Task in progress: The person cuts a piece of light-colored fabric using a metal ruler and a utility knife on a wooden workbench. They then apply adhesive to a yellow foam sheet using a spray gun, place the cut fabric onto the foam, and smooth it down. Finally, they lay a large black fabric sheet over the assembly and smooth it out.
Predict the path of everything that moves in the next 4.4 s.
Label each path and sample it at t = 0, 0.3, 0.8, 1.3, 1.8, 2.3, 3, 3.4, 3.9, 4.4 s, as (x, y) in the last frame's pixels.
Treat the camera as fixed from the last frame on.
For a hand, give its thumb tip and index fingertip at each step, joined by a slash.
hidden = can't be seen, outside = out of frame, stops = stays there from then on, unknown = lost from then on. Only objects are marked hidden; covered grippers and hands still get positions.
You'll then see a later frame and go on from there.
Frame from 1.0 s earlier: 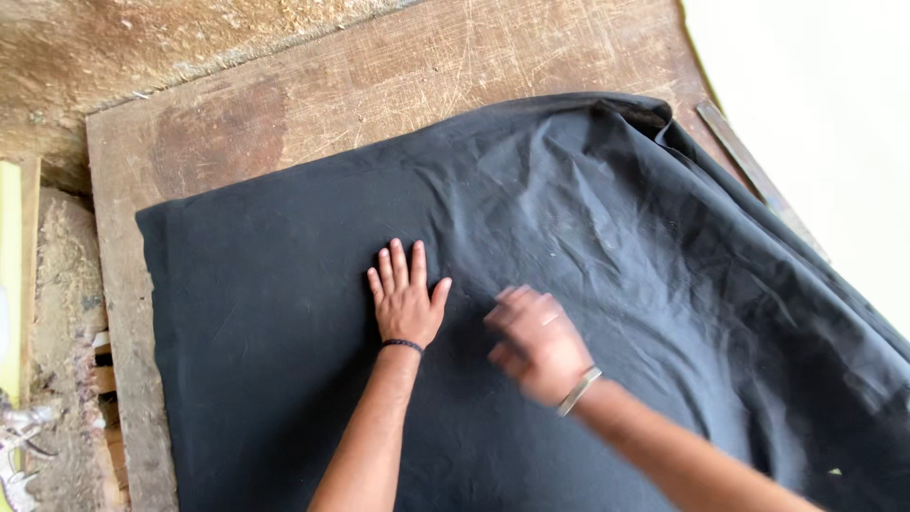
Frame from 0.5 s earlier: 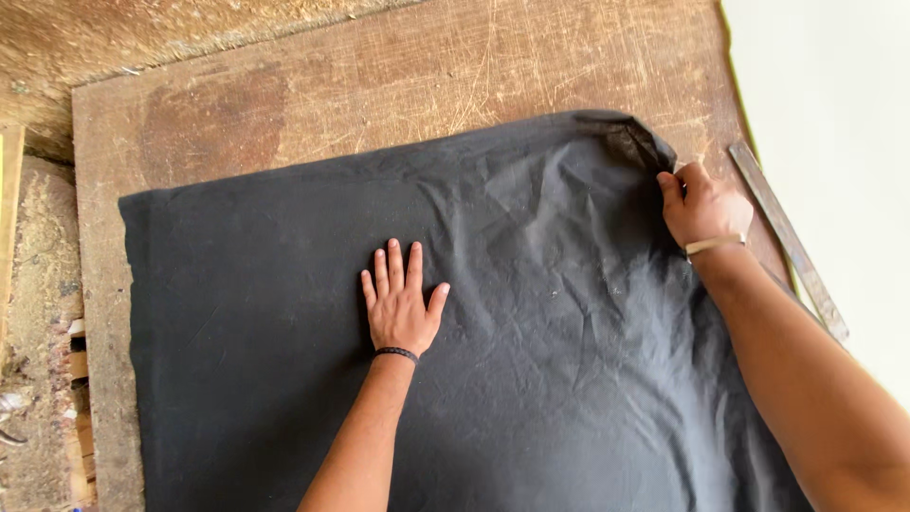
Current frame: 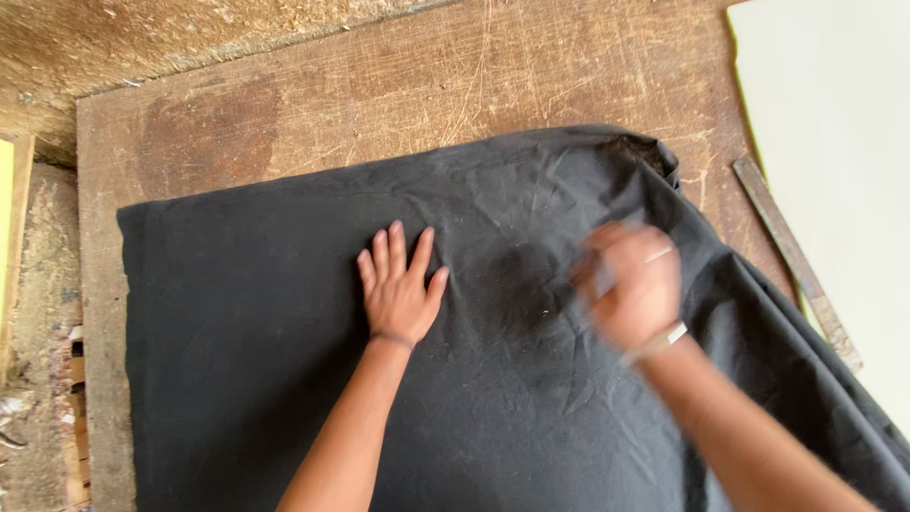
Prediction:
large black fabric sheet: (491, 356) (483, 350) (470, 354) (489, 374) (487, 368) (462, 344) (490, 385) (512, 398) (507, 392) (510, 421)
left hand: (446, 267)/(428, 224) (482, 195)/(472, 156) (425, 249)/(401, 205) (424, 251)/(400, 208) (454, 338)/(421, 289) (396, 215)/(373, 174) (402, 221)/(372, 181) (485, 428)/(458, 374) (471, 461)/(447, 411) (442, 482)/(408, 428)
right hand: (588, 283)/(585, 276) (401, 402)/(388, 343) (478, 314)/(484, 256) (576, 346)/(633, 300) (515, 374)/(541, 317) (419, 234)/(426, 182) (592, 419)/(652, 380) (595, 484)/(656, 448) outside outside

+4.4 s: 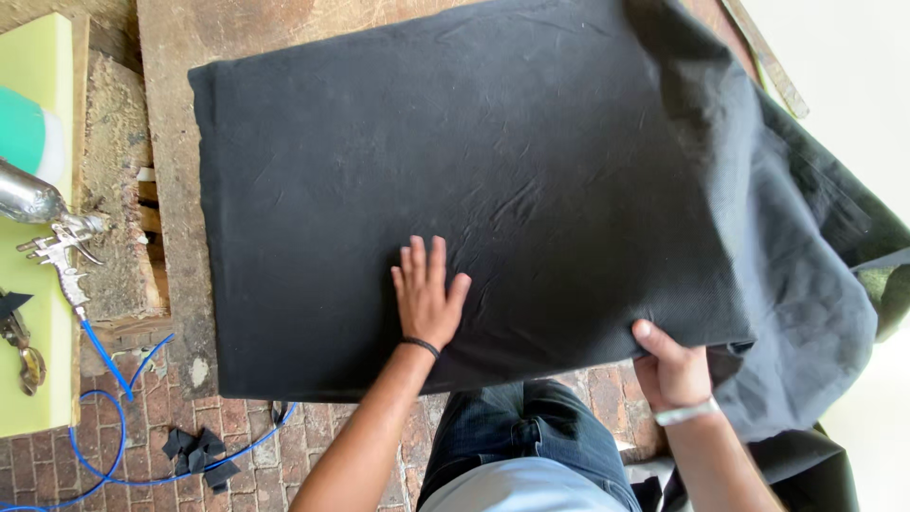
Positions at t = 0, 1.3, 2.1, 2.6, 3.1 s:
large black fabric sheet: (526, 206) (506, 192) (483, 142) (453, 142) (460, 149)
left hand: (469, 276)/(438, 236) (520, 308)/(498, 261) (313, 298)/(265, 287) (316, 144)/(293, 107) (275, 91)/(253, 63)
right hand: (642, 318)/(654, 289) (618, 332)/(623, 314) (545, 243)/(595, 207) (331, 143)/(351, 99) (326, 91)/(344, 47)

